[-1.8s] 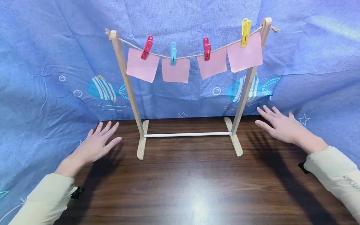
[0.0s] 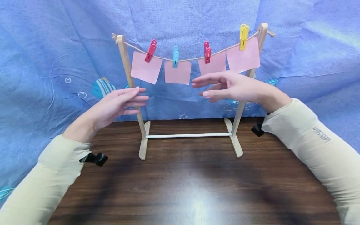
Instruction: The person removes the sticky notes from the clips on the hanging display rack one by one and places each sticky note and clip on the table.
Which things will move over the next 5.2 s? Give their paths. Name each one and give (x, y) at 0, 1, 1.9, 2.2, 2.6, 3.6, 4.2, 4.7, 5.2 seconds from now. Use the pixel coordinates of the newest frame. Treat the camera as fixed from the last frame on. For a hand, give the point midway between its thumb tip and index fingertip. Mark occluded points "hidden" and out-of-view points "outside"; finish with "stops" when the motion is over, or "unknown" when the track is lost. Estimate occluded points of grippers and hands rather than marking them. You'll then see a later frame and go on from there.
pink sticky note: (146, 68) (146, 68) (145, 70) (145, 71) (145, 71) (143, 73) (147, 98) (146, 106) (149, 113)
red clothespin: (151, 51) (151, 51) (150, 53) (149, 53) (149, 54) (155, 32) (195, 68) (212, 94) (217, 110)
left hand: (142, 89) (148, 78) (148, 81) (148, 82) (148, 82) (141, 85) (143, 108) (142, 117) (145, 122)
right hand: (199, 88) (158, 46) (148, 44) (146, 44) (145, 47) (160, 24) (200, 62) (220, 93) (223, 110)

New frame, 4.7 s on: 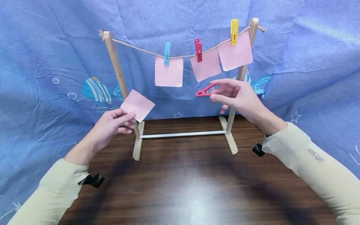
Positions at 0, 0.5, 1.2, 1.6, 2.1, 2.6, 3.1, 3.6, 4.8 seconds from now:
pink sticky note: (138, 106) (141, 112) (152, 136) (151, 142) (148, 147) (149, 149) (148, 149) (151, 150) (150, 152)
red clothespin: (205, 92) (210, 108) (215, 126) (217, 133) (218, 136) (220, 140) (218, 142) (218, 144) (219, 148)
left hand: (133, 117) (136, 122) (144, 139) (143, 144) (141, 148) (142, 149) (142, 149) (141, 147) (142, 144)
right hand: (212, 90) (216, 108) (220, 127) (222, 134) (223, 138) (224, 140) (224, 142) (224, 144) (225, 139)

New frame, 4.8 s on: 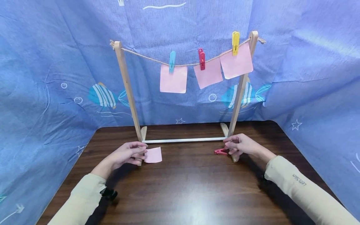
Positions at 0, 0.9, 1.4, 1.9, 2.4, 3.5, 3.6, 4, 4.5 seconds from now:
left hand: (145, 148) (151, 130) (157, 112) (155, 92) (156, 83) (162, 82) (162, 82) (162, 82) (161, 86)
right hand: (227, 144) (211, 124) (196, 111) (195, 93) (186, 64) (175, 48) (174, 49) (172, 50) (168, 55)

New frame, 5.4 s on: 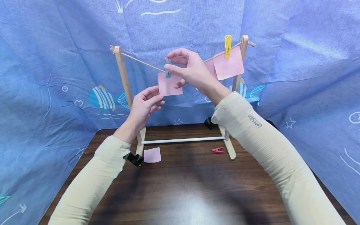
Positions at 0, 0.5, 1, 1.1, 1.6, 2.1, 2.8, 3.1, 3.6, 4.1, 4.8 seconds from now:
pink sticky note: (170, 84) (170, 85) (170, 85) (170, 84) (169, 84) (170, 82) (170, 83) (167, 84) (161, 85) (160, 94) (163, 114)
light blue clothespin: (168, 69) (168, 70) (167, 69) (167, 70) (169, 70) (171, 67) (174, 61) (176, 66) (178, 73) (185, 84) (190, 110)
left hand: (162, 90) (163, 92) (163, 91) (162, 91) (161, 90) (161, 87) (161, 87) (158, 88) (152, 90) (150, 98) (152, 115)
right hand: (165, 62) (164, 62) (163, 61) (163, 61) (164, 58) (168, 55) (176, 49) (178, 54) (179, 64) (185, 77) (195, 109)

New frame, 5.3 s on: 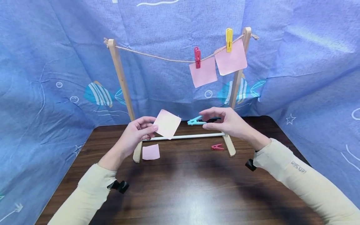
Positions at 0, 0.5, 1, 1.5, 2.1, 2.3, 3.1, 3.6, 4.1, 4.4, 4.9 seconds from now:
pink sticky note: (167, 124) (171, 135) (173, 147) (173, 154) (173, 153) (173, 152) (174, 154) stops
light blue clothespin: (196, 121) (199, 133) (199, 144) (198, 146) (197, 149) (197, 149) (194, 151) stops
left hand: (156, 124) (162, 135) (165, 145) (167, 149) (166, 145) (166, 145) (168, 151) (168, 150) (168, 147) (164, 142) (167, 131)
right hand: (202, 120) (204, 133) (203, 144) (202, 145) (200, 148) (200, 149) (197, 152) (197, 154) (197, 152) (199, 147) (201, 132)

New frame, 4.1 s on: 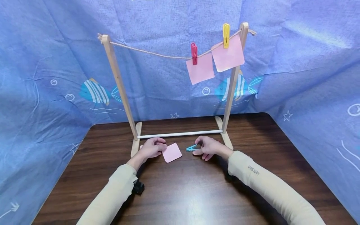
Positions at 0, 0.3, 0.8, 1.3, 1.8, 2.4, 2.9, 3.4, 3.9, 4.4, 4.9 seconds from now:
left hand: (165, 145) (161, 139) (165, 129) (168, 117) (177, 98) (182, 77) (193, 74) (195, 76) stops
right hand: (195, 150) (197, 145) (198, 130) (197, 112) (203, 82) (201, 46) (198, 42) (197, 42) (195, 45) stops

